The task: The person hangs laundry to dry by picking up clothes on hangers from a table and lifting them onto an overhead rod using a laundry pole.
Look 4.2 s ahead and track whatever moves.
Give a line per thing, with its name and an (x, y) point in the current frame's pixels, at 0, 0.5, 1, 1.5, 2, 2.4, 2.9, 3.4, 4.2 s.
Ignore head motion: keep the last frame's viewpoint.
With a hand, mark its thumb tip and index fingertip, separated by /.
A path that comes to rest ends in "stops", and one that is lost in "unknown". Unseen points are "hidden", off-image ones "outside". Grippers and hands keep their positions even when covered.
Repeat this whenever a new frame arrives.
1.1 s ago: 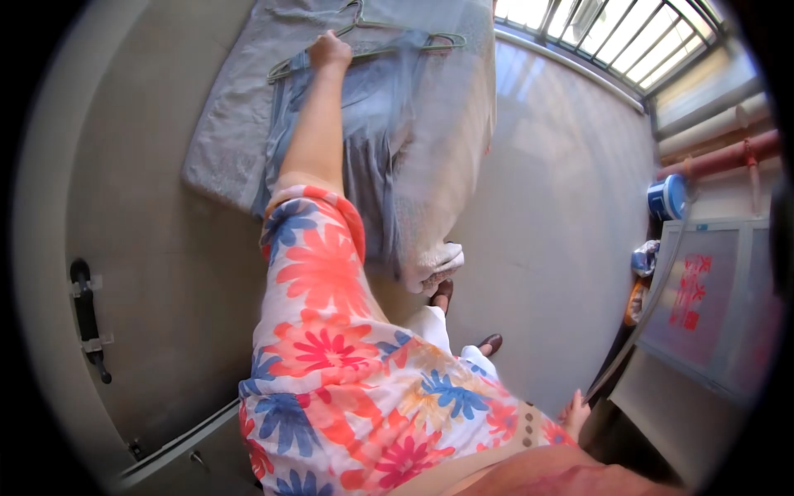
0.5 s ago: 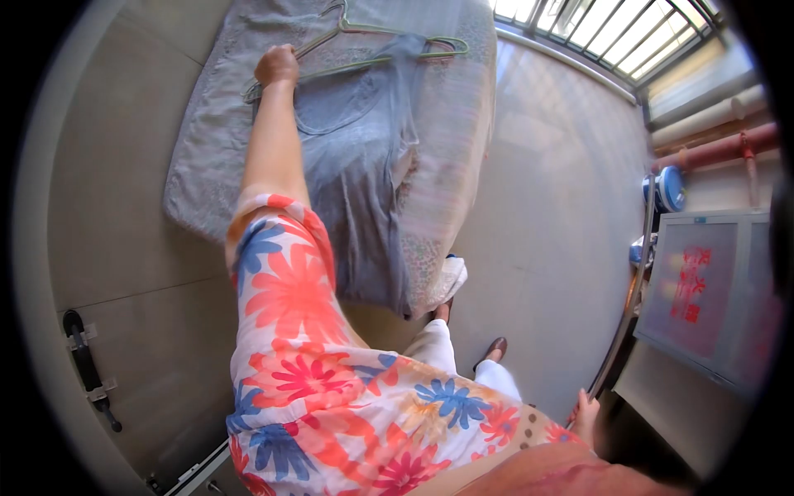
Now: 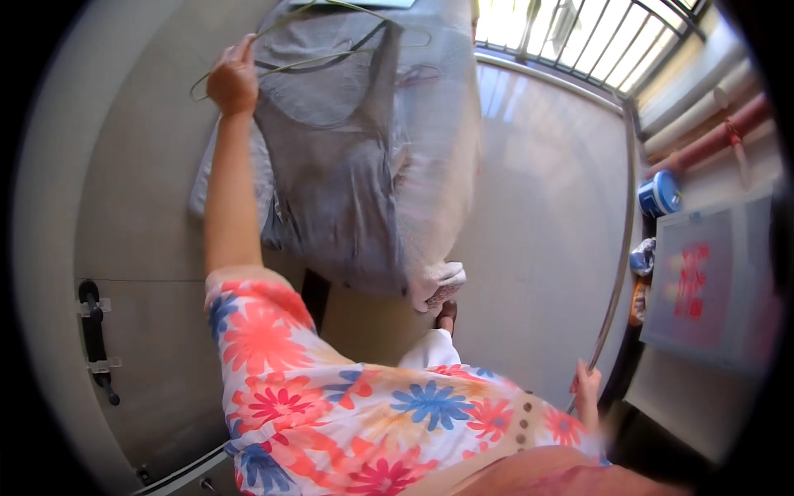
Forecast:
gray tank top on a wire hanger: (335, 161) (493, 316) hidden hidden hidden hidden hidden hidden hidden
metal laundry pole: (624, 242) (679, 353) (690, 428) (693, 453) (690, 456) (706, 444) hidden hidden hidden
right hand: (580, 361)/(581, 374) (581, 442)/(577, 453) outside outside outside (579, 493)/outside outside outside outside

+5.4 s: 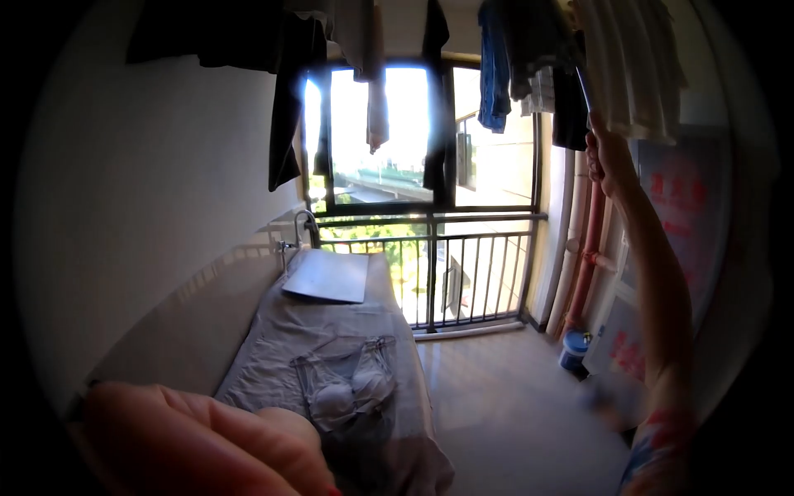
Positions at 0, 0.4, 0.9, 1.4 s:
gray tank top on a wire hanger: (528, 37) (468, 50) (414, 127) hidden
metal laundry pole: (582, 78) (571, 64) (556, 80) (561, 317)
right hand: (592, 111)/(594, 146) (579, 90)/(587, 125) (569, 127)/(578, 162) (546, 338)/(549, 352)

